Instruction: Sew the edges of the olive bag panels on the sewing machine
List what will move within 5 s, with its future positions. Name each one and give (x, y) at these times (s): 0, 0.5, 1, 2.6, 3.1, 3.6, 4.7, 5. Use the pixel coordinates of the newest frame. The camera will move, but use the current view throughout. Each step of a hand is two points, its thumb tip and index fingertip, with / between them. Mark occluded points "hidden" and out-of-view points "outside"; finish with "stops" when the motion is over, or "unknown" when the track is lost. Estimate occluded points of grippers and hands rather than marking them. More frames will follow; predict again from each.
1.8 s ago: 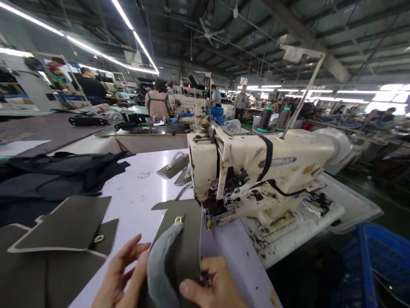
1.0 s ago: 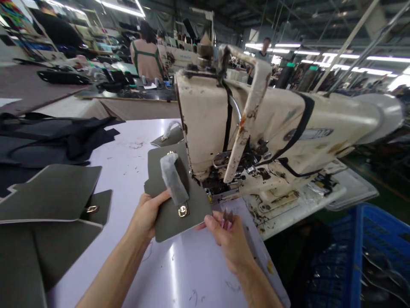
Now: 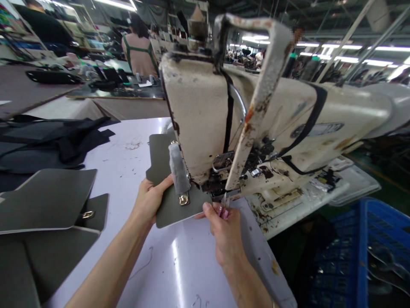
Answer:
olive bag panel with wrapped handle: (176, 181) (174, 178) (170, 175) (127, 234) (132, 239) (180, 222) (160, 236) (160, 236)
pink thread snips: (224, 208) (223, 207) (212, 210) (218, 221) (228, 207) (227, 205) (184, 199) (180, 208)
olive bag panel with wrapped handle: (164, 184) (164, 184) (164, 184) (164, 184) (164, 184) (164, 184) (164, 186) (168, 170)
left hand: (179, 176)/(174, 174) (177, 172)/(171, 172) (172, 170)/(167, 169) unknown
right hand: (205, 201)/(199, 220) (205, 199)/(198, 217) (197, 200)/(187, 219) (206, 214)/(214, 232) (209, 205)/(215, 219) (214, 201)/(226, 221) (190, 194)/(178, 195) (185, 198)/(171, 204)

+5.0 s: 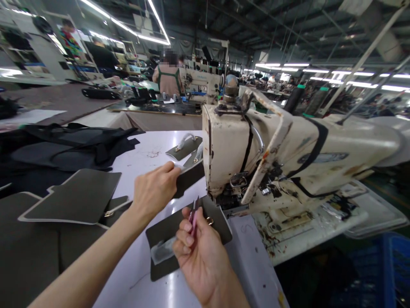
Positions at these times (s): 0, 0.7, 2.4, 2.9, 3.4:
olive bag panel with wrapped handle: (176, 238) (189, 238) (193, 239) (192, 237) (191, 234)
pink thread snips: (193, 216) (243, 227) (248, 225) (240, 233) (245, 236)
left hand: (177, 174)/(176, 179) (224, 254)/(233, 259) unknown
right hand: (198, 207)/(186, 211) (230, 222)/(230, 238) (229, 229)/(226, 232) (223, 234)/(225, 253) (224, 233)/(225, 253)

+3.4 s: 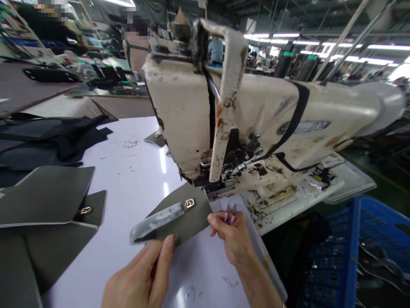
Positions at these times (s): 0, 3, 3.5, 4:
olive bag panel with wrapped handle: (174, 221) (152, 207) (150, 209) (154, 230)
pink thread snips: (229, 216) (208, 205) stops
right hand: (208, 215)/(210, 233) (196, 193)/(191, 211) (195, 192)/(186, 210) (196, 192)/(191, 211)

